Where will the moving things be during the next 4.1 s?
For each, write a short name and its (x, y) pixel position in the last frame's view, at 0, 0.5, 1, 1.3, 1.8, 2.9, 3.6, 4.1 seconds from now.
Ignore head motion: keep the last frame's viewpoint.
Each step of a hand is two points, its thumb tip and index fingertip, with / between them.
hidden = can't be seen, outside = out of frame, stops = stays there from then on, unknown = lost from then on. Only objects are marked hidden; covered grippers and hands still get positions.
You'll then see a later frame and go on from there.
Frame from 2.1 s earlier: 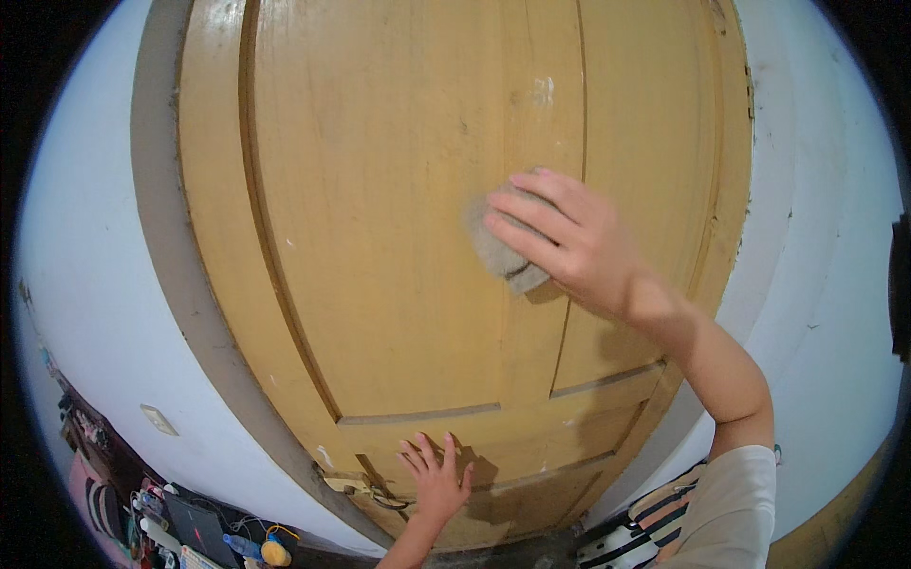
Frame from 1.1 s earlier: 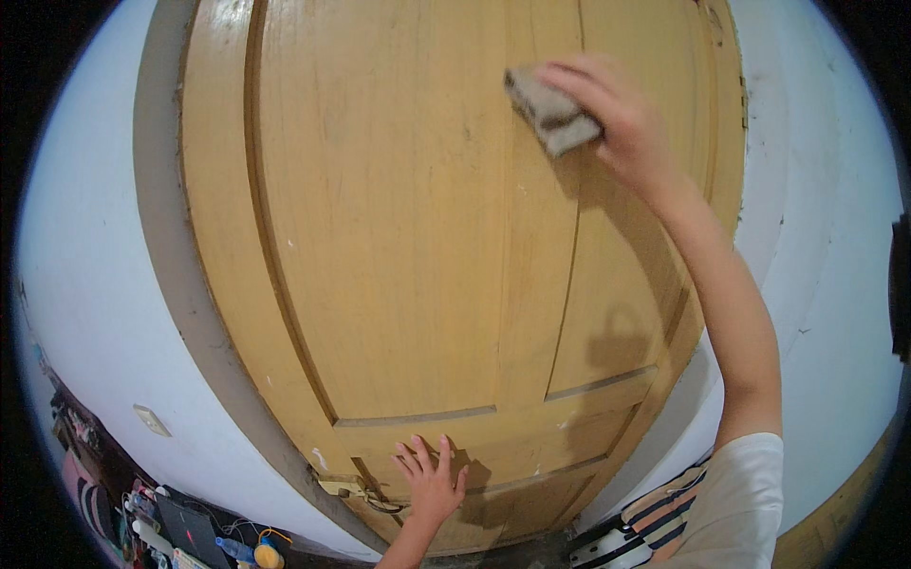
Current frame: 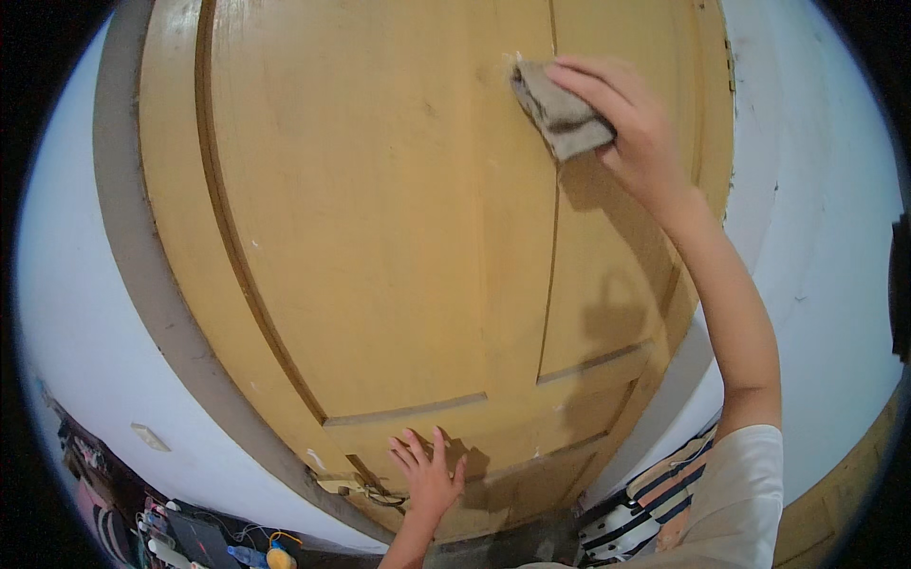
gray-brown cleaning cloth: (561, 110) (552, 220) (544, 320) (554, 280) (517, 272) (514, 346) (512, 379) (508, 429)
right hand: (589, 122)/(556, 81) (586, 227)/(546, 192) (563, 327)/(536, 302) (578, 287)/(551, 254) (550, 290)/(510, 249) (545, 349)/(507, 314) (530, 385)/(506, 360) (518, 440)/(500, 421)

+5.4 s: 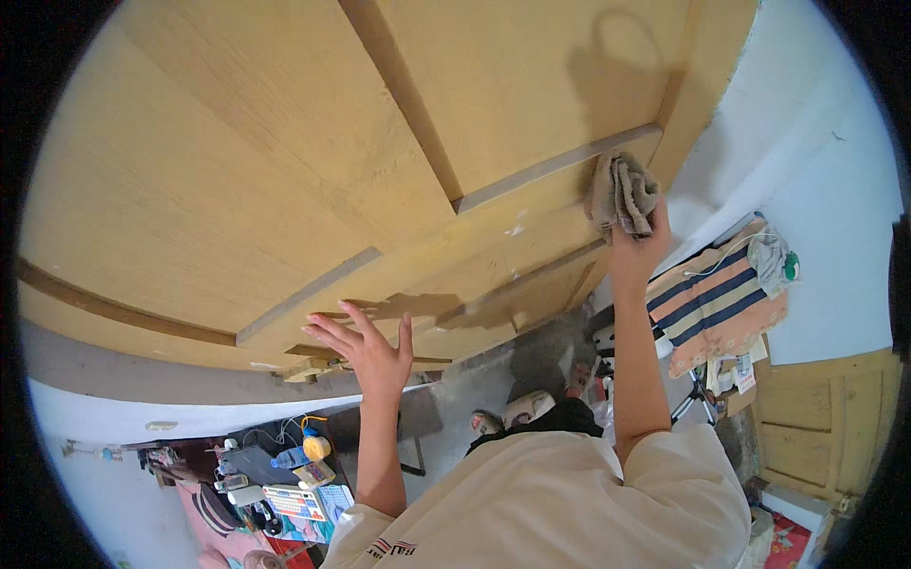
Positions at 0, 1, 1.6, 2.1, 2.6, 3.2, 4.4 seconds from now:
gray-brown cleaning cloth: (623, 195) (507, 263) (649, 195) (553, 240) (564, 214) (656, 183) (673, 190)
right hand: (610, 211)/(632, 186) (503, 269)/(516, 234) (638, 203)/(657, 187) (541, 250)/(564, 219) (558, 221)/(575, 185) (646, 192)/(664, 174) (667, 199)/(680, 184)

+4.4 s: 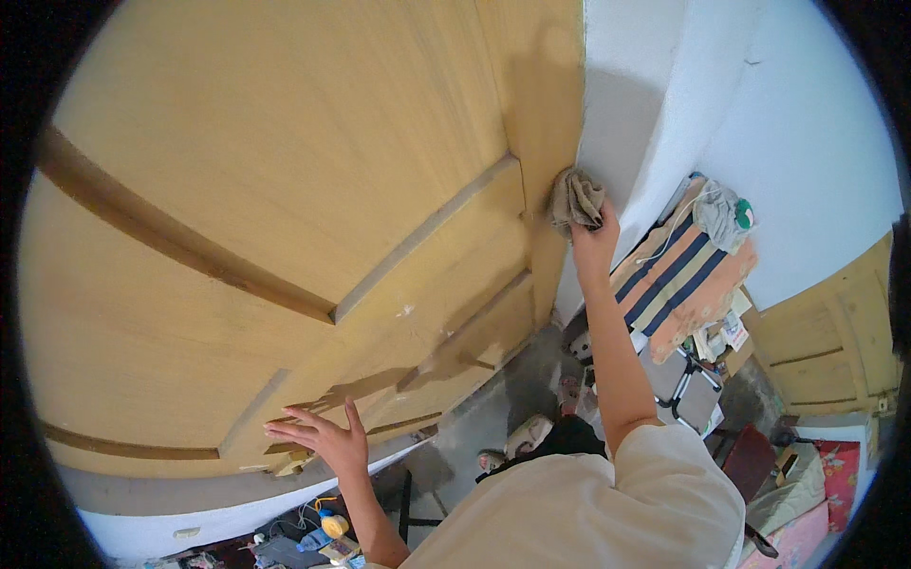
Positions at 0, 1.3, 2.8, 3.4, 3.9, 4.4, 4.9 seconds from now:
gray-brown cleaning cloth: (576, 201) (598, 39) (560, 40) hidden outside outside hidden
right hand: (573, 212)/(583, 191) (591, 50)/(600, 27) (553, 23)/(555, 12) unknown

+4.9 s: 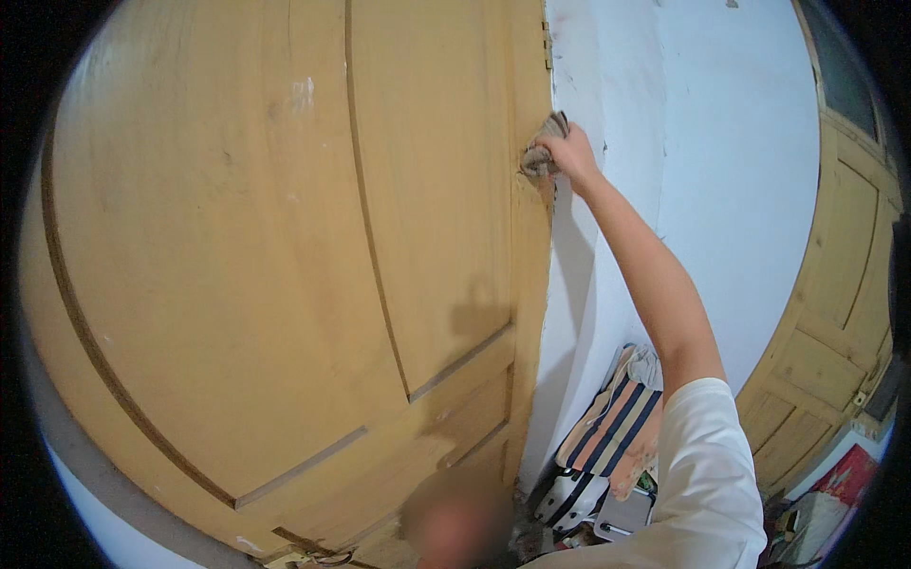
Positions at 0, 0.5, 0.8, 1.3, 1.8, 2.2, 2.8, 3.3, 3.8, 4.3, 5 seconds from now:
gray-brown cleaning cloth: (545, 145) (527, 21) (520, 26) (526, 137) (523, 143) (516, 47) outside (531, 41) (531, 97) outside outside
left hand: (487, 506)/(469, 520) (501, 486)/(484, 498) (511, 487)/(494, 496) (482, 491)/(470, 500) (404, 471)/(390, 468) (402, 463)/(391, 465) (383, 459)/(378, 462) (388, 463)/(379, 469) (390, 459)/(384, 464) (382, 454)/(379, 465) (389, 457)/(383, 461)
right hand: (539, 139)/(549, 135) (525, 26)/(531, 10) (542, 43)/(527, 11) (544, 147)/(531, 117) (538, 152)/(534, 122) (532, 60)/(528, 32) outside (549, 60)/(543, 29) (548, 109)/(539, 75) outside outside

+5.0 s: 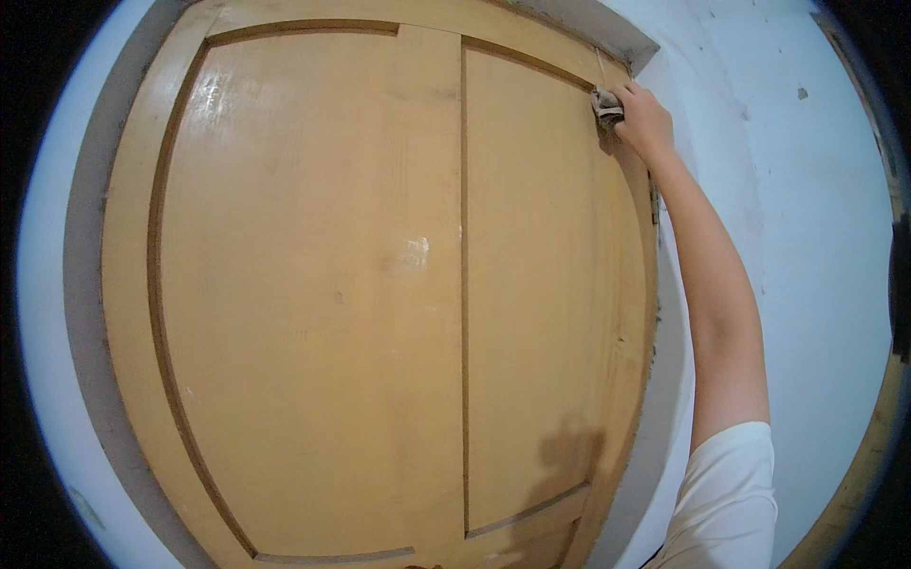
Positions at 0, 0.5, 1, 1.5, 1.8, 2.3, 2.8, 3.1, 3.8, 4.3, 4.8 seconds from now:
gray-brown cleaning cloth: (608, 108) (554, 86) (549, 82) (532, 80) (468, 52) (569, 97) (532, 71) (507, 66) (499, 65) (502, 100) (507, 105)
right hand: (623, 117)/(614, 92) (572, 92)/(577, 82) (565, 86)/(569, 78) (543, 81)/(543, 68) (481, 57)/(489, 50) (572, 85)/(567, 87) (531, 60)/(535, 68) (501, 49)/(505, 53) (490, 56)/(494, 56) (506, 92)/(493, 75) (510, 106)/(497, 86)

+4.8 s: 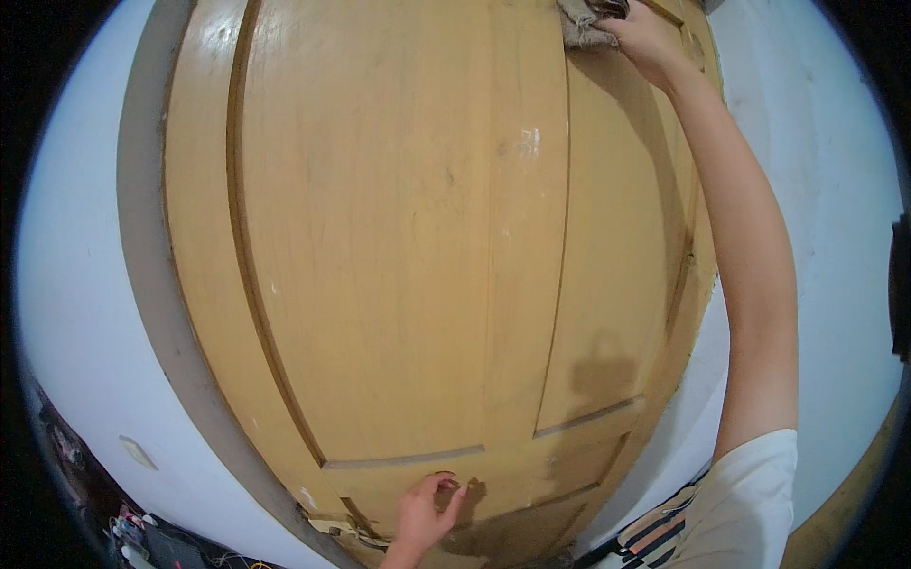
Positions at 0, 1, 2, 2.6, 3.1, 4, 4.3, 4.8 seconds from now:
gray-brown cleaning cloth: (589, 21) (601, 96) (599, 153) (585, 259) (589, 257) (582, 344) (570, 370) (565, 429)
left hand: (462, 492)/(448, 479) (462, 493)/(448, 481) (465, 496)/(452, 484) (461, 496)/(448, 485) (462, 497)/(449, 485) (464, 500)/(453, 488) (461, 500)/(452, 490) (470, 502)/(461, 492)
right hand: (593, 22)/(579, 4) (602, 100)/(595, 81) (595, 159)/(592, 130) (578, 268)/(576, 227) (586, 270)/(582, 231) (578, 359)/(583, 328) (560, 381)/(571, 349) (552, 444)/(562, 414)

